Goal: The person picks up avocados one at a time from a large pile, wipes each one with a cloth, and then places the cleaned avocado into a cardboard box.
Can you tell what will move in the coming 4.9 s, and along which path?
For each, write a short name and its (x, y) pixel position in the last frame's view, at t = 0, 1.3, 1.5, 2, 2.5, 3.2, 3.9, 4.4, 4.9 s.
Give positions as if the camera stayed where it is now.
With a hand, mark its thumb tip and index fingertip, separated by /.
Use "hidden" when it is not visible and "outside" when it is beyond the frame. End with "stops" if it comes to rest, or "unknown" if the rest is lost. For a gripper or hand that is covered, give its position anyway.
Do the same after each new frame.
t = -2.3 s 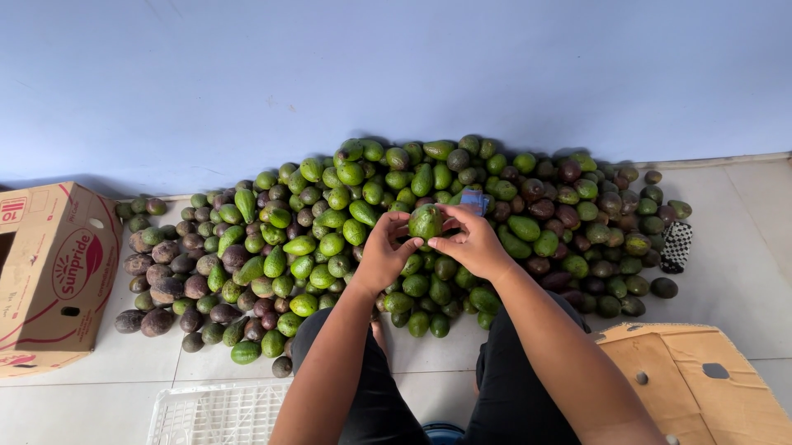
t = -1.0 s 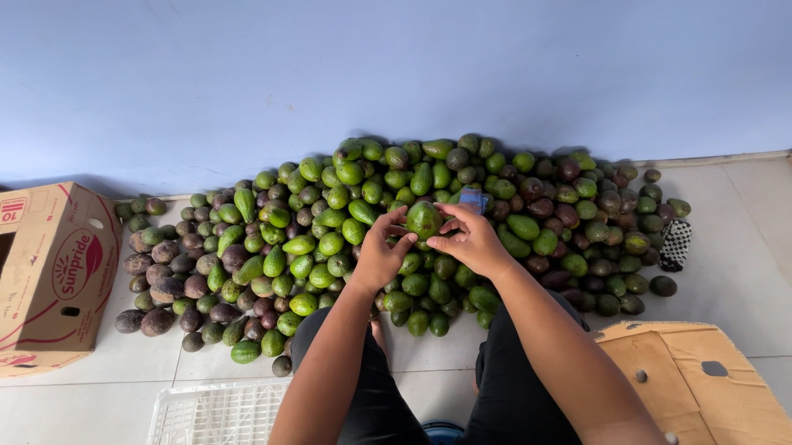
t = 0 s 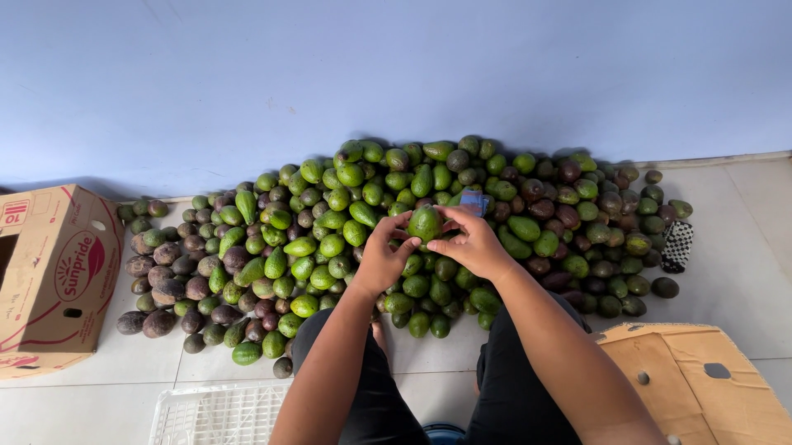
right hand: (428, 243)/(431, 206) (435, 237)/(438, 206) (439, 232)/(441, 205) (432, 239)/(434, 205) stops

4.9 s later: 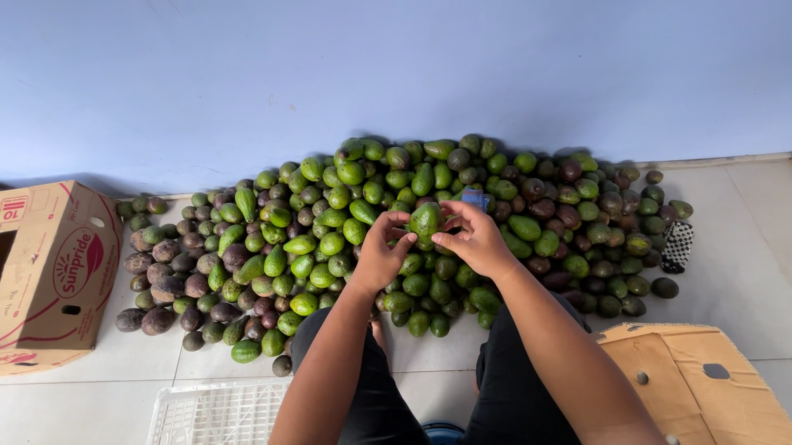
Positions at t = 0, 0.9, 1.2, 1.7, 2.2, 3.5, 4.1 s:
left hand: (413, 232)/(408, 216) (418, 235)/(409, 218) (413, 234)/(405, 212) (421, 238)/(409, 219) (421, 236)/(412, 216) (413, 231)/(406, 217) (426, 244)/(414, 217)

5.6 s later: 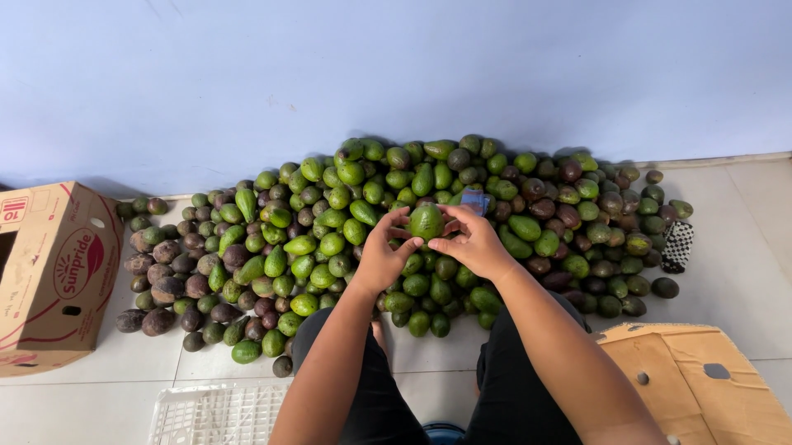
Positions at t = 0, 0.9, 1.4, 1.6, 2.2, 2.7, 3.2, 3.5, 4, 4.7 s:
right hand: (431, 242)/(435, 207) (445, 223)/(433, 210) (431, 236)/(435, 209) (434, 231)/(440, 209) (431, 236)/(436, 204) (434, 234)/(440, 205) (439, 228)/(443, 203) (434, 231)/(435, 206) (435, 235)/(440, 204) (432, 239)/(437, 207)

